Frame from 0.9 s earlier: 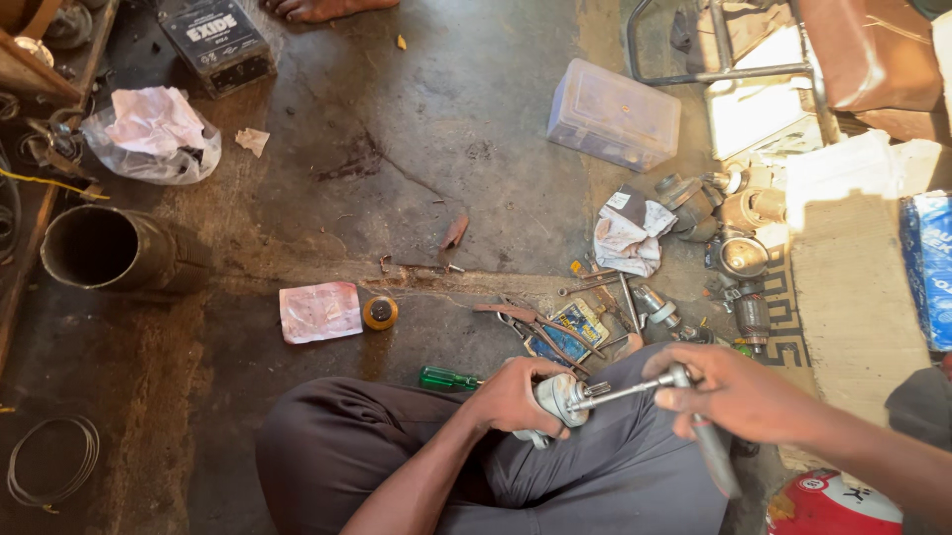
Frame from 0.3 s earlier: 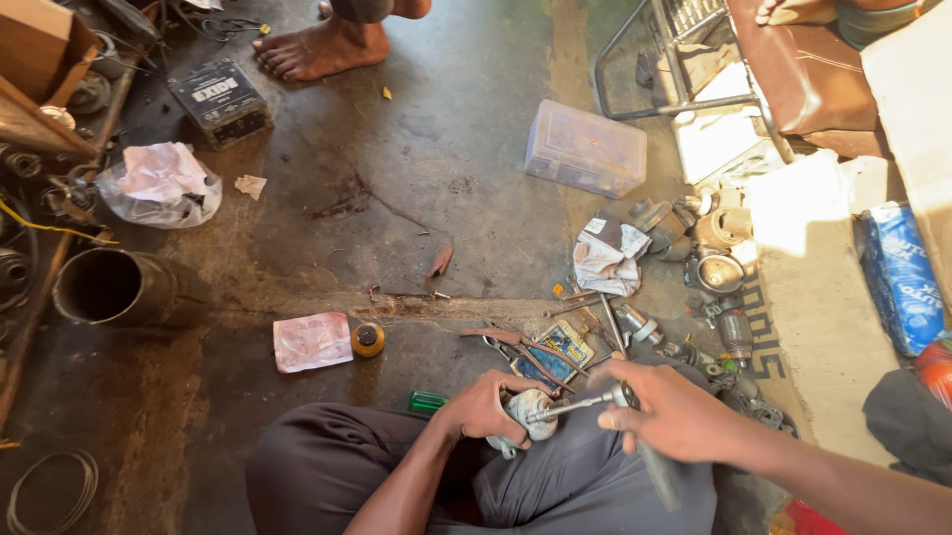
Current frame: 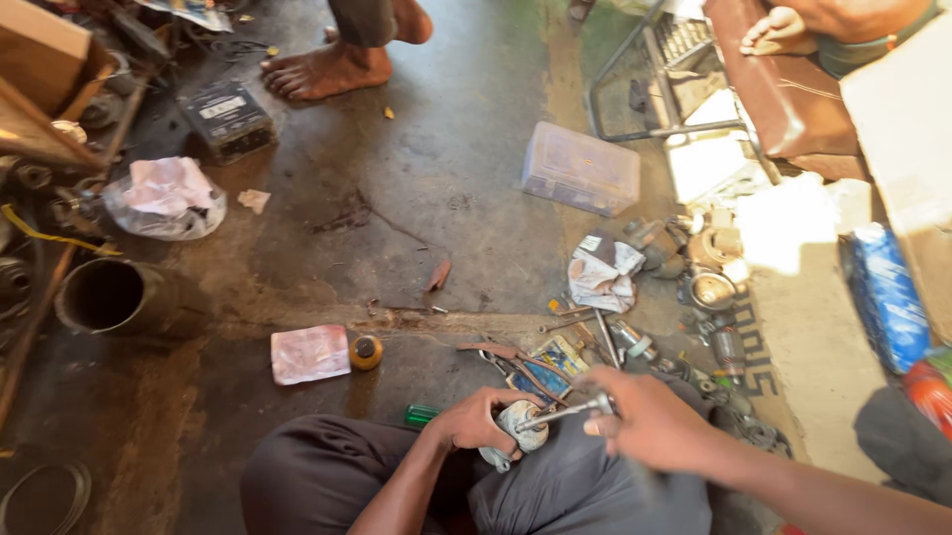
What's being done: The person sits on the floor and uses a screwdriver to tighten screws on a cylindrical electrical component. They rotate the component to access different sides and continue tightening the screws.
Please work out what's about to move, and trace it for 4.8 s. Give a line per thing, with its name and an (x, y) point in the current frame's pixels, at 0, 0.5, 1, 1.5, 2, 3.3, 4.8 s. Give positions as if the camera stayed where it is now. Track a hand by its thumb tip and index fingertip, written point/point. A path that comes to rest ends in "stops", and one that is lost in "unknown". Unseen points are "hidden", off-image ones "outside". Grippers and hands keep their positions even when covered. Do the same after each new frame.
metal socket wrench with extension: (601, 404) (593, 404) (601, 436) (565, 456) (549, 451) (565, 459) (553, 450)
left hand: (516, 460)/(543, 411) (517, 463)/(538, 411) (509, 470)/(536, 420) (514, 478)/(543, 434) stops
right hand: (593, 426)/(578, 393) (576, 423)/(573, 407) (586, 450)/(579, 426) (597, 483)/(575, 436) (594, 475)/(568, 431) (603, 490)/(578, 435) (609, 482)/(575, 441)

